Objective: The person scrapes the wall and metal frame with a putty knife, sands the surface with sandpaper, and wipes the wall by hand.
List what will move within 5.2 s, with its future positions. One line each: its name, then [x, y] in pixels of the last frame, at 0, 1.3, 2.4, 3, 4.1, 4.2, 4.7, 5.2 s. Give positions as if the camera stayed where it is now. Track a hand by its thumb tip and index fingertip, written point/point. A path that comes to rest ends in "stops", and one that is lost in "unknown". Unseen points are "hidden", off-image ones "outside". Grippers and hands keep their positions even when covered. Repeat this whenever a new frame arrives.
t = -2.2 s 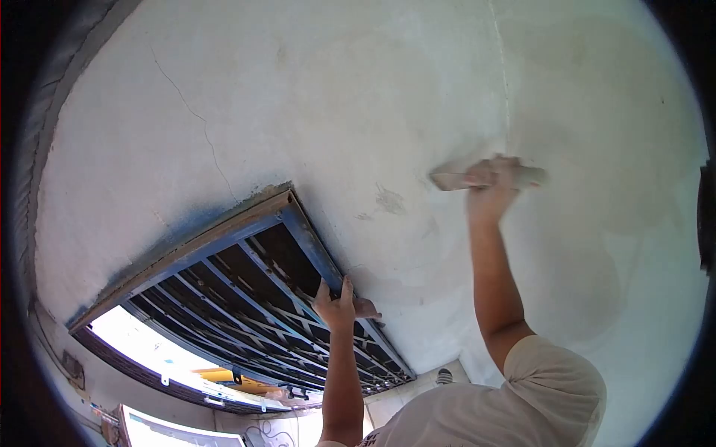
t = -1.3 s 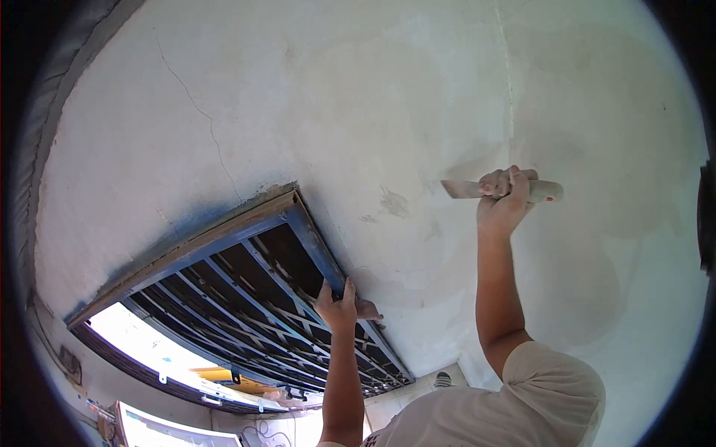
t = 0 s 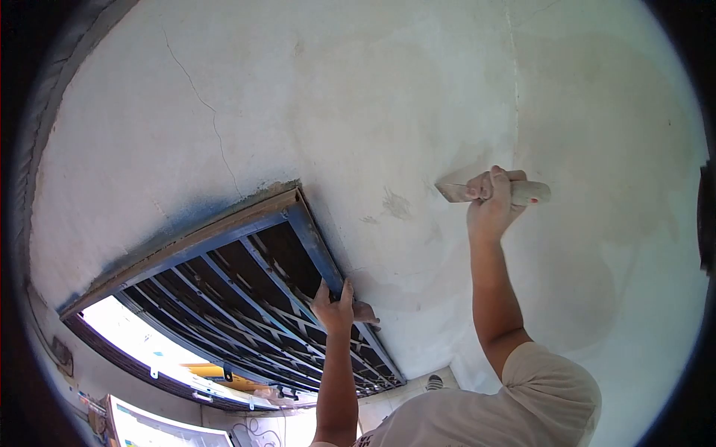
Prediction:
metal putty knife: [490, 192] [484, 208] [436, 288] [442, 273] [427, 269] [427, 269] [401, 311] [377, 319]
brown sandpaper piece: [362, 313] [364, 311] [361, 308] [364, 313] [363, 311] [363, 311] [377, 369] [378, 372]
left hand: [345, 281]/[336, 279] [345, 280]/[337, 281] [347, 280]/[340, 284] [348, 282]/[341, 283] [349, 282]/[341, 284] [348, 282]/[339, 282] [386, 338]/[370, 313] [387, 334]/[385, 335]
right hand: [497, 169]/[503, 181] [482, 184]/[486, 195] [444, 314]/[434, 299] [433, 264]/[434, 261] [419, 255]/[420, 253] [418, 257]/[418, 255] [403, 319]/[395, 313] [388, 324]/[394, 305]

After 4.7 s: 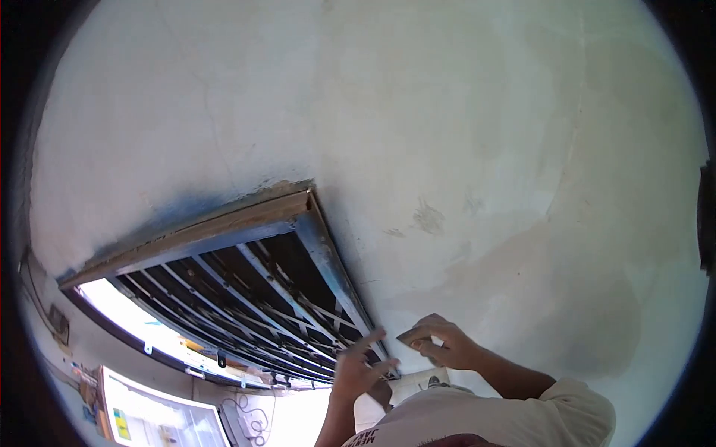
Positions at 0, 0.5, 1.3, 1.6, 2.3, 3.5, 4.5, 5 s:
metal putty knife: [416, 337] [387, 339] [349, 327] [390, 333] [394, 323] [422, 334] [399, 364] [422, 343]
brown sandpaper piece: [380, 392] [381, 393] [443, 352] [479, 319] [488, 303] [485, 298] [406, 347] [365, 353]
left hand: [394, 361]/[380, 332] [395, 356]/[393, 355] [367, 333]/[361, 324] [386, 323]/[402, 334] [384, 298]/[404, 317] [412, 313]/[437, 331] [389, 362]/[407, 347] [377, 366]/[378, 356]
right hand: [416, 346]/[409, 338] [400, 349]/[409, 328] [462, 356]/[461, 352] [499, 326]/[500, 320] [508, 314]/[510, 307] [501, 315]/[504, 306] [407, 379]/[402, 367] [418, 343]/[414, 327]

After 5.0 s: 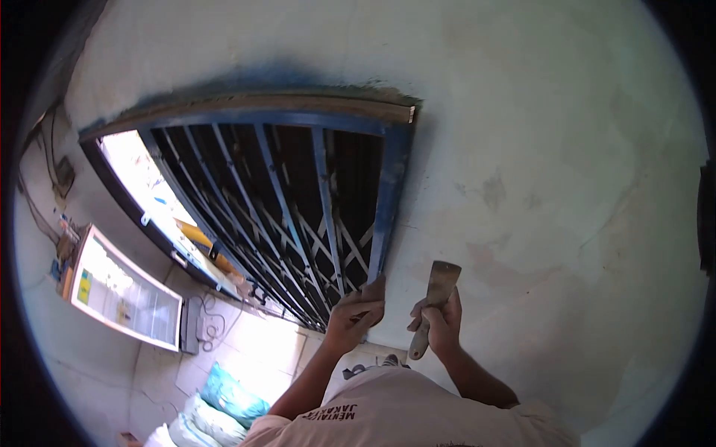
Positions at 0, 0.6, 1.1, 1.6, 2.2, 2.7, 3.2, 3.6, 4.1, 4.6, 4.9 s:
metal putty knife: [432, 307] [417, 276] [404, 272] [406, 272] [415, 273] [434, 282] [440, 280] [444, 275] [453, 285] [438, 295] [445, 287]
brown sandpaper piece: [373, 294] [355, 279] [364, 253] [374, 243] [376, 241] [375, 247] [384, 245] [391, 246] [386, 248] stops
left hand: [378, 312]/[384, 303] [350, 291]/[353, 276] [367, 215]/[376, 218] [374, 210]/[382, 209] [375, 210]/[381, 204] [374, 214]/[378, 210] [385, 211]/[386, 209] [387, 207]/[390, 207] [385, 208]/[386, 211] [381, 207]/[381, 213] [377, 207]/[378, 210]
right hand: [428, 305]/[432, 288] [416, 255]/[414, 249] [405, 252]/[405, 246] [406, 245]/[407, 243] [411, 245]/[411, 244] [434, 255]/[434, 256] [445, 251]/[442, 250] [447, 247]/[444, 248] [458, 260]/[453, 259] [442, 273]/[438, 272] [446, 266]/[444, 267]

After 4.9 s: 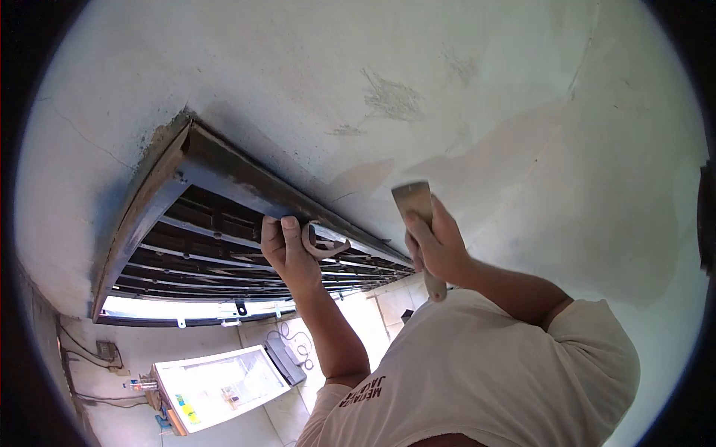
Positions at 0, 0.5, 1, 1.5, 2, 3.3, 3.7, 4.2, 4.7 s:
metal putty knife: [423, 238] [424, 215] [423, 242] [427, 261] [492, 176] [431, 131] [408, 117] [423, 110] [433, 116]
left hand: [283, 216]/[292, 212] [282, 217]/[286, 205] [282, 228]/[290, 214] [283, 230]/[286, 216] [284, 222]/[291, 213] [292, 221]/[298, 211] [289, 223]/[297, 212] stops
right hand: [408, 215]/[408, 215] [412, 207]/[410, 206] [412, 242]/[403, 232] [457, 273]/[428, 257] [482, 208]/[487, 163] [481, 174]/[446, 158] [488, 155]/[433, 148] [507, 131]/[450, 140] [506, 134]/[453, 140]

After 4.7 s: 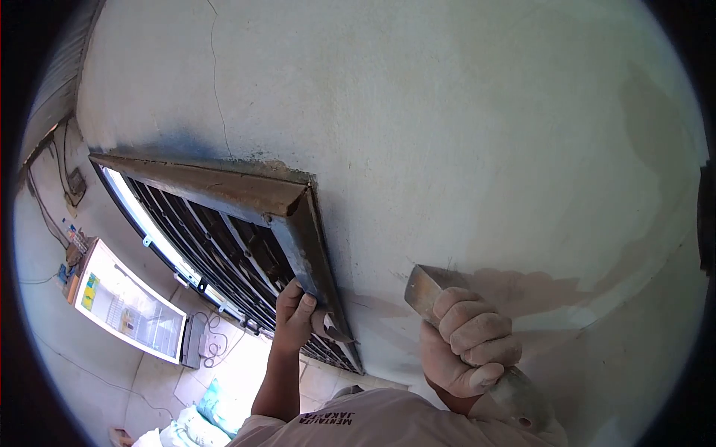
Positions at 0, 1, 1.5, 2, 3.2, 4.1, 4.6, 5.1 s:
right hand: [498, 381]/[469, 357] [484, 391]/[464, 361] [481, 393]/[460, 362] [485, 387]/[466, 361] [474, 382]/[473, 362] [482, 386]/[473, 365] [484, 387]/[466, 359] [489, 400]/[470, 360]

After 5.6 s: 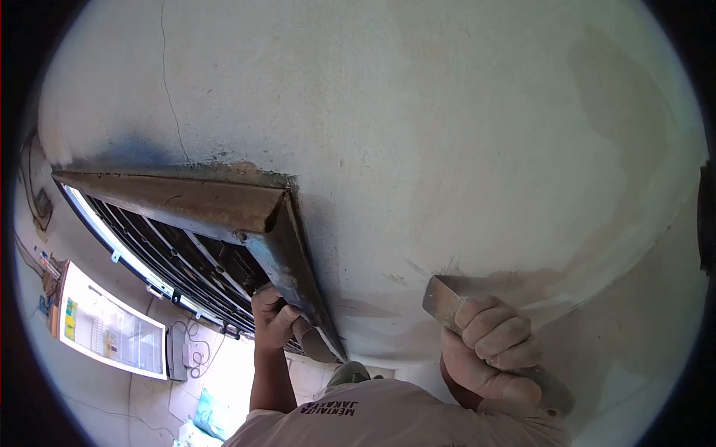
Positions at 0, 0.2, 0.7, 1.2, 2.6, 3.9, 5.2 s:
metal putty knife: [489, 341] [483, 349] [486, 355] [481, 346] [487, 336] stops
right hand: [532, 399]/[493, 362] [509, 406]/[484, 369] [517, 413]/[485, 370] [511, 405]/[483, 365] [517, 376]/[493, 362] [508, 370]/[499, 362] [536, 381]/[498, 359]

